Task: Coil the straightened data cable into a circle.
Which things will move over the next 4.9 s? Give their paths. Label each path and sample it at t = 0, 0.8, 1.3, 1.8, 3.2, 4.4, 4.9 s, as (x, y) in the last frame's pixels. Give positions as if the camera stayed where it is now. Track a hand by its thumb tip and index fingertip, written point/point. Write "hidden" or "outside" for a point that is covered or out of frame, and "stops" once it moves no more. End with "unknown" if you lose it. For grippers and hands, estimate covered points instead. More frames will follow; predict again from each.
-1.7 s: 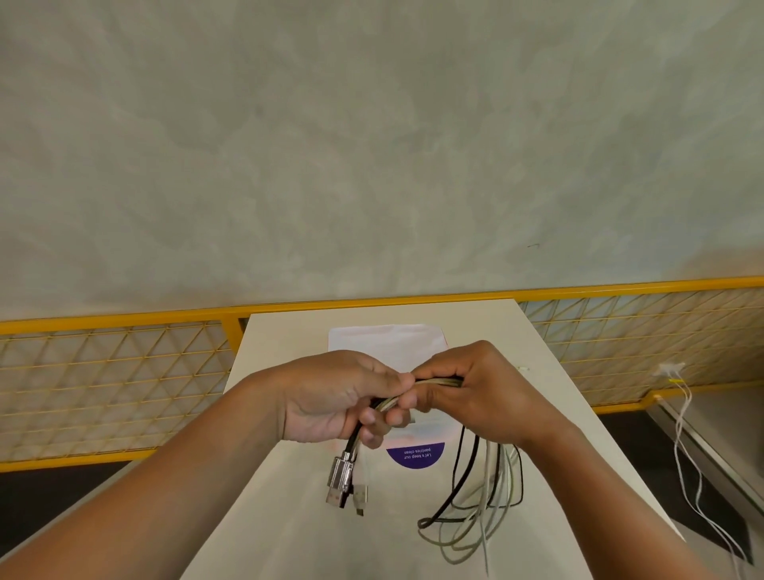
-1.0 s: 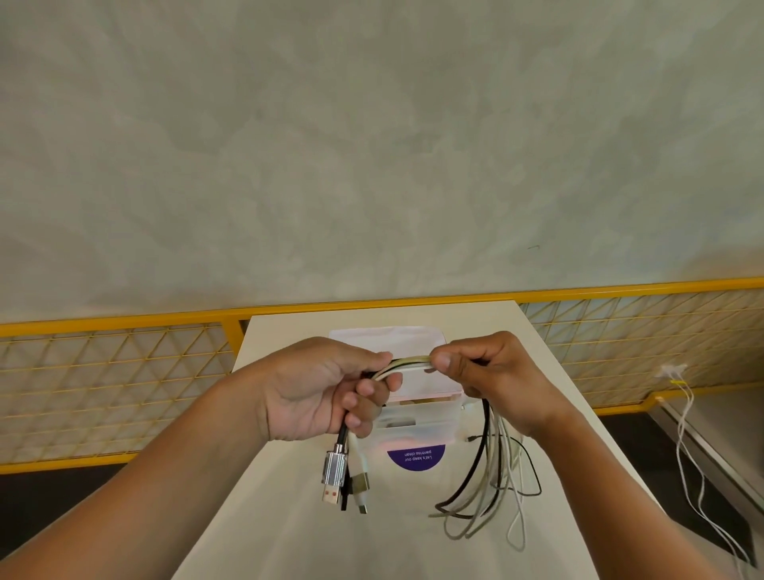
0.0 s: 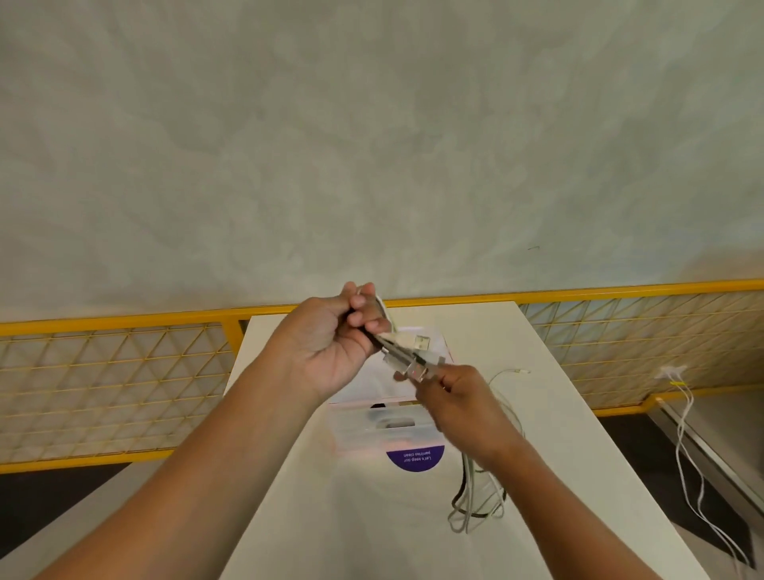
bundle of black and white data cables: (412, 359) (403, 353) (410, 357) (408, 362) (399, 367) (401, 382) (391, 360)
left hand: (367, 308)/(364, 286) (382, 312)/(393, 339) (408, 326)/(422, 361) (410, 329)/(428, 372) (400, 312)/(382, 353) (417, 302)/(410, 357) (403, 276)/(379, 324)
right hand: (412, 366)/(397, 386) (412, 344)/(415, 357) (425, 343)/(422, 334) (438, 335)/(418, 331) (412, 327)/(389, 342) (406, 329)/(391, 336) (432, 313)/(412, 322)

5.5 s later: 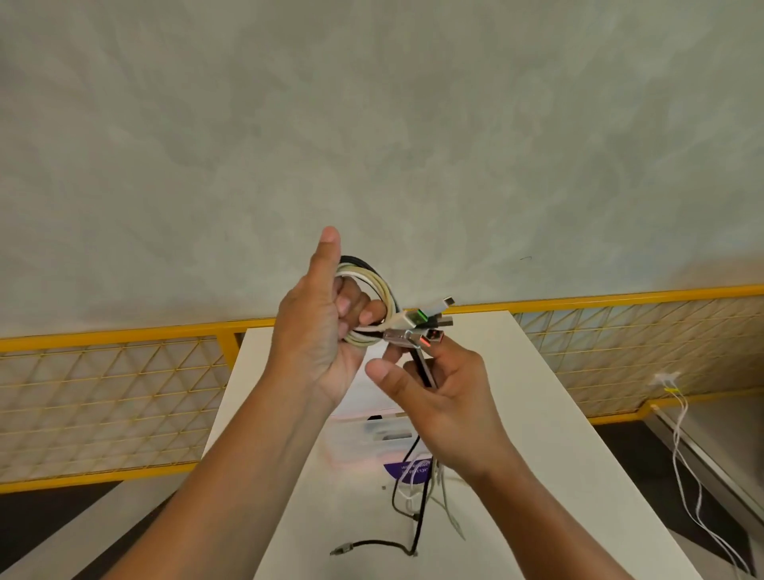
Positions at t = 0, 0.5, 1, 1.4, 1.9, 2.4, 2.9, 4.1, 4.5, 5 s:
bundle of black and white data cables: (376, 313) (392, 319) (377, 381) (383, 384) (371, 365) (375, 349) (375, 337) (371, 432) (349, 419) (342, 427)
left hand: (333, 225)/(338, 280) (360, 273)/(373, 322) (434, 365)/(424, 338) (441, 342)/(420, 351) (388, 303)/(375, 336) (372, 282)/(368, 315) (359, 282)/(361, 310) (377, 332)/(383, 409) (345, 352)/(355, 404) (333, 364)/(348, 411)
right hand: (372, 359)/(382, 362) (410, 319)/(406, 341) (396, 355)/(378, 350) (401, 363)/(402, 376) (418, 321)/(416, 349) (407, 336)/(396, 307) (389, 338)/(387, 297) (374, 402)/(349, 395) (369, 392)/(360, 390) (375, 403)/(367, 395)

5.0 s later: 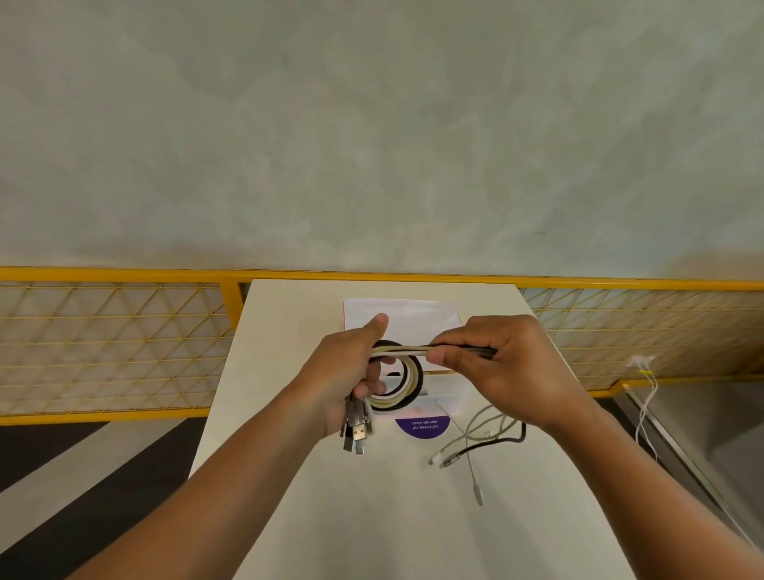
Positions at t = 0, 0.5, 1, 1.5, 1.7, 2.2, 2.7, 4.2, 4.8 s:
bundle of black and white data cables: (394, 377) (431, 375) (454, 323) (436, 301) (433, 302) (421, 337) (429, 343) (412, 264) (435, 275)
left hand: (383, 315)/(395, 363) (441, 302)/(438, 355) (460, 265)/(443, 295) (416, 242)/(416, 281) (413, 246)/(422, 288) (460, 272)/(441, 300) (457, 282)/(447, 307) (374, 197)/(378, 243) (415, 218)/(423, 248)
right hand: (434, 355)/(425, 347) (473, 335)/(468, 328) (486, 301)/(461, 327) (446, 306)/(426, 288) (443, 308)/(428, 296) (431, 318)/(416, 308) (429, 318)/(415, 316) (428, 297)/(422, 279) (451, 283)/(448, 278)

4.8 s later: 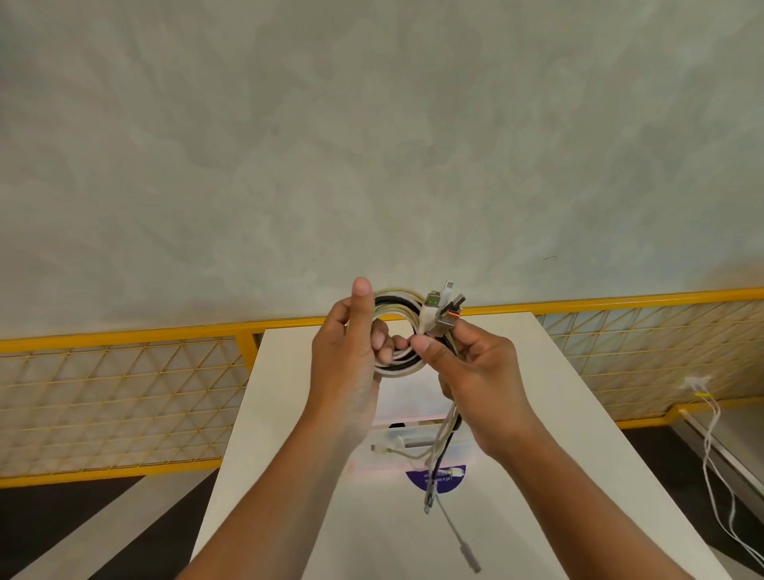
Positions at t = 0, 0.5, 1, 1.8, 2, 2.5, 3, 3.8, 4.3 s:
bundle of black and white data cables: (400, 335) (392, 400) (396, 393) (377, 367) (379, 357) (390, 354) (402, 360) (406, 434) (413, 416)
left hand: (366, 284)/(387, 307) (450, 392)/(442, 369) (431, 342)/(426, 351) (386, 308)/(367, 354) (379, 295)/(373, 336) (378, 291)/(384, 328) (388, 314)/(396, 331) (434, 437)/(435, 404) (413, 417)/(430, 386)
right hand: (419, 340)/(415, 336) (409, 370)/(388, 358) (408, 371)/(391, 351) (448, 319)/(435, 347) (443, 322)/(425, 349) (378, 356)/(388, 358) (401, 357)/(409, 378) (401, 418)/(398, 419) (411, 400)/(406, 400)

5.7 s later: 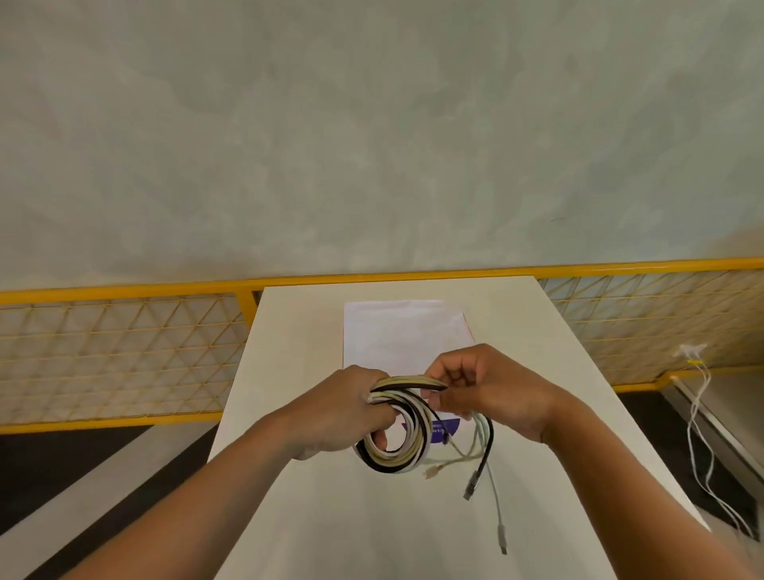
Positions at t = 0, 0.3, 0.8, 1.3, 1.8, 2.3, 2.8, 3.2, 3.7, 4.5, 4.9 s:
bundle of black and white data cables: (396, 427) (397, 446) (400, 428) (397, 401) (409, 383) (415, 369) (412, 365) (397, 364) (391, 356) (411, 368) (407, 386)
left hand: (384, 413)/(391, 418) (383, 432)/(388, 436) (385, 416)/(402, 419) (382, 385)/(396, 387) (395, 369)/(413, 368) (396, 356)/(417, 357) (390, 347)/(413, 337) (372, 348)/(389, 331) (364, 341)/(380, 325) (391, 355)/(408, 346) (409, 386)/(405, 379)
right hand: (429, 404)/(424, 401) (420, 425)/(420, 424) (432, 410)/(431, 406) (442, 380)/(441, 384) (442, 366)/(436, 366) (426, 381)/(408, 362) (403, 382)/(397, 384) (408, 373)/(414, 350) (406, 387)/(420, 387) (409, 373)/(398, 329) (411, 383)/(392, 351)

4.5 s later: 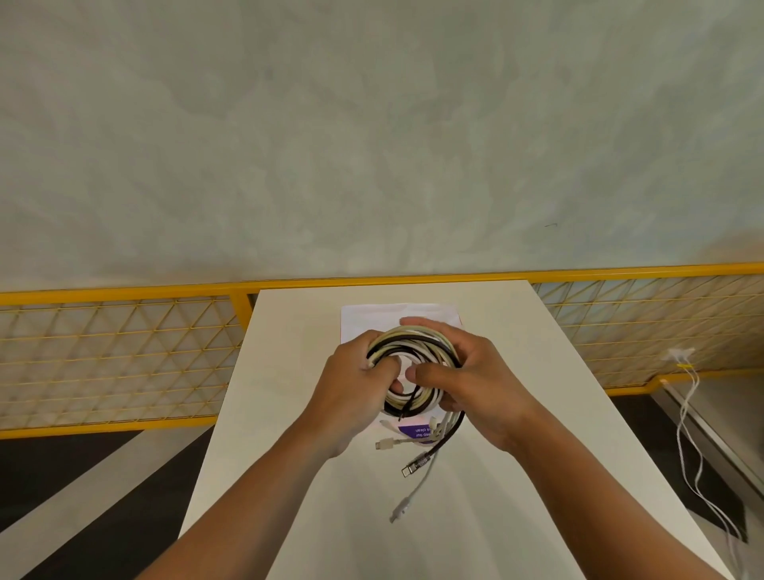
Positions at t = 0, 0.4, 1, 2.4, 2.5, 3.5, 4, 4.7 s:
bundle of black and white data cables: (411, 371) (407, 389) (412, 389) (394, 385) (395, 383) (395, 364) (403, 366) (409, 357)
left hand: (391, 358)/(408, 349) (409, 388)/(405, 382) (402, 378)/(416, 363) (375, 373)/(395, 372) (375, 371)/(393, 368) (377, 352)/(398, 350) (384, 352)/(400, 356) (385, 339)/(409, 334)
right hand: (409, 376)/(398, 332) (411, 386)/(392, 354) (410, 389)/(389, 350) (447, 336)/(435, 335) (446, 333)/(435, 332) (430, 322)/(417, 310) (443, 307)/(442, 320) (413, 356)/(405, 316)

